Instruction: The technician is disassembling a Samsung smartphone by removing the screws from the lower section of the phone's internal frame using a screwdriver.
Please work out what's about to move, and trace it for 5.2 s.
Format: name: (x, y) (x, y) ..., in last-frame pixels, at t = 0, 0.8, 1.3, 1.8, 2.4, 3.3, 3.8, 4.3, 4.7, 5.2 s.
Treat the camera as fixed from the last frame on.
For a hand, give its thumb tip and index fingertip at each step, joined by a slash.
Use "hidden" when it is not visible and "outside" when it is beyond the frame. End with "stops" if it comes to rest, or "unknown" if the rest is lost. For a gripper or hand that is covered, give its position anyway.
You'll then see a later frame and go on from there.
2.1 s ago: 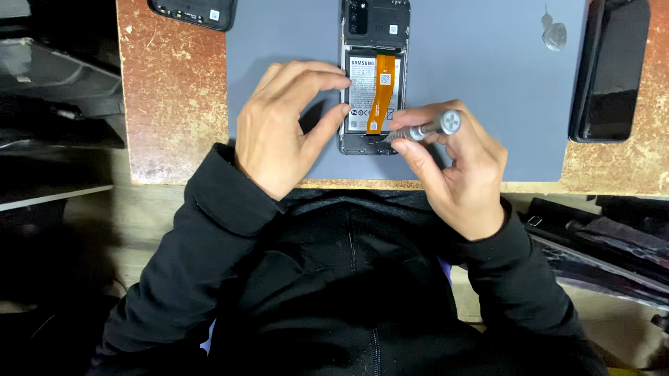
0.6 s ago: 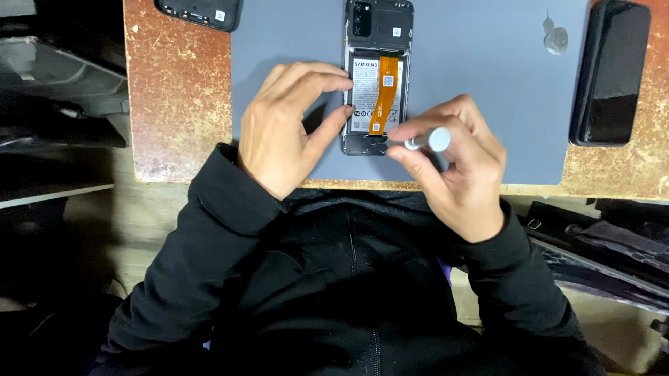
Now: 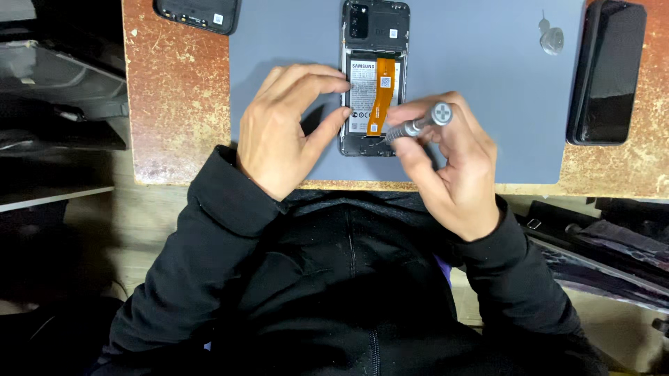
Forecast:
right hand: (391, 139)/(399, 113) (386, 142)/(394, 120) (410, 132)/(405, 119) (384, 140)/(393, 124) (395, 137)/(394, 124) (391, 138)/(397, 119) (404, 127)/(404, 117) stops

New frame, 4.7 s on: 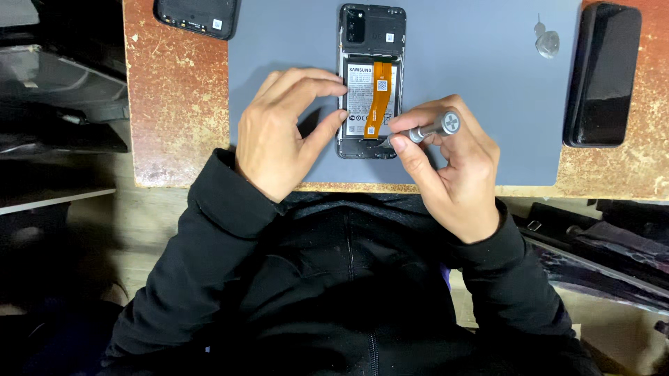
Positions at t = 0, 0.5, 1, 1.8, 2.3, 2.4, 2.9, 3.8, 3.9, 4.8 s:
silver precision screwdriver: (420, 134) (423, 133) (420, 135) (412, 132) (414, 129) (415, 129) (403, 143) (411, 130) stops
right hand: (398, 134)/(398, 123) (401, 133)/(401, 122) (400, 134)/(399, 126) (395, 139)/(390, 111) (398, 136)/(391, 115) (398, 136)/(394, 116) (376, 150)/(389, 133) (395, 137)/(398, 126) stops

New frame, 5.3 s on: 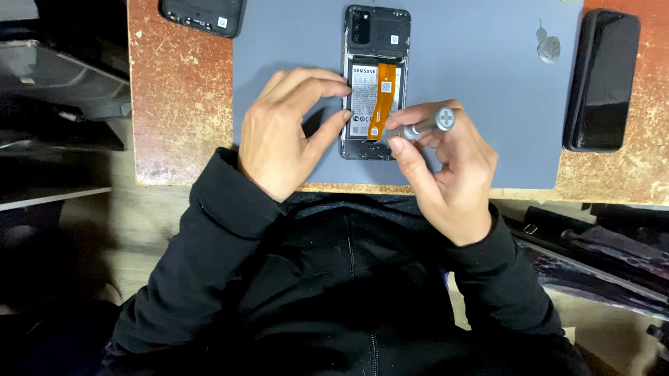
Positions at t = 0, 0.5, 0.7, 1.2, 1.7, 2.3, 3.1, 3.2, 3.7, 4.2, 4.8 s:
silver precision screwdriver: (416, 131) (407, 129) (406, 130) (404, 131) (396, 136) (396, 132) (398, 123) (397, 127) (395, 127) (388, 130) (392, 122)
right hand: (396, 136)/(402, 122) (390, 134)/(394, 120) (390, 134)/(392, 121) (389, 136)/(392, 123) (382, 141)/(380, 127) (384, 141)/(381, 116) (385, 134)/(383, 121) (375, 140)/(377, 126) (378, 135)/(385, 115) (365, 141)/(372, 125) (369, 133)/(374, 115)

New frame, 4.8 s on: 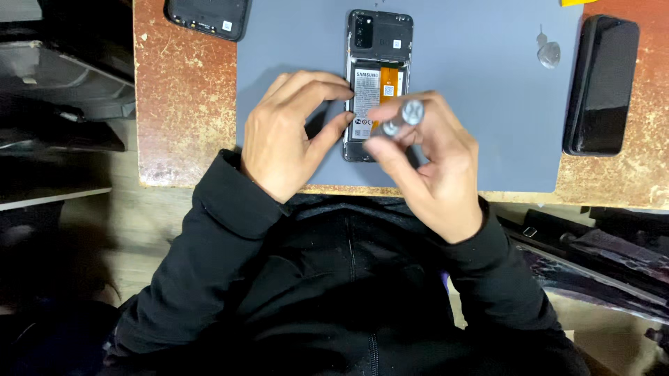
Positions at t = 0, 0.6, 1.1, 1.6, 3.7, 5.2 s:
silver precision screwdriver: (394, 124) (394, 122) (389, 124) (418, 113) (425, 131) (378, 130)
left hand: (349, 110)/(349, 100) (348, 111)/(348, 99) (346, 108)/(347, 100) (348, 109)/(348, 98) (350, 16)/(350, 7) (352, 155)/(339, 131)
right hand: (371, 136)/(377, 118) (382, 133)/(377, 119) (372, 135)/(379, 110) (399, 120)/(399, 108) (402, 134)/(407, 124) (361, 142)/(363, 128)

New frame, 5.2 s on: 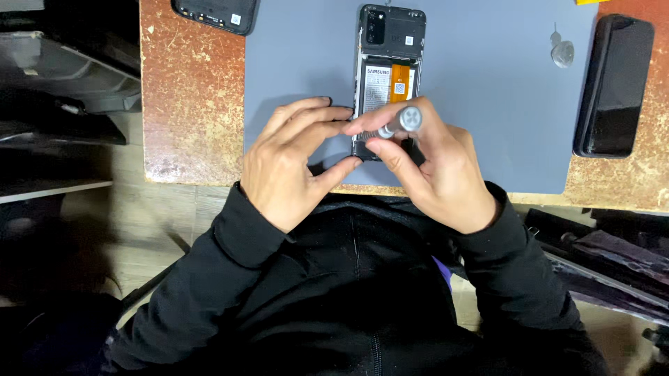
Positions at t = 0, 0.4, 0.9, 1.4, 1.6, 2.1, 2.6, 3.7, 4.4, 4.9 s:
right hand: (372, 142)/(374, 128) (378, 136)/(364, 112) (357, 149)/(359, 133) (372, 133)/(373, 113) (359, 139)/(359, 129) (368, 134)/(375, 101) (354, 139)/(356, 125) (363, 137)/(373, 113) (376, 129)/(379, 111) (362, 135)/(371, 117)

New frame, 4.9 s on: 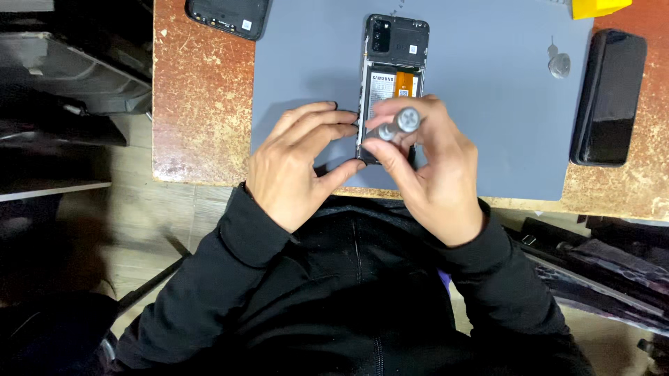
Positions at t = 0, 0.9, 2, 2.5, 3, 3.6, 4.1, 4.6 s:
silver precision screwdriver: (390, 129) (402, 122) hidden hidden (414, 150) (404, 149) (390, 153) (386, 145)
right hand: (368, 138)/(378, 122) (383, 131)/(376, 122) unknown

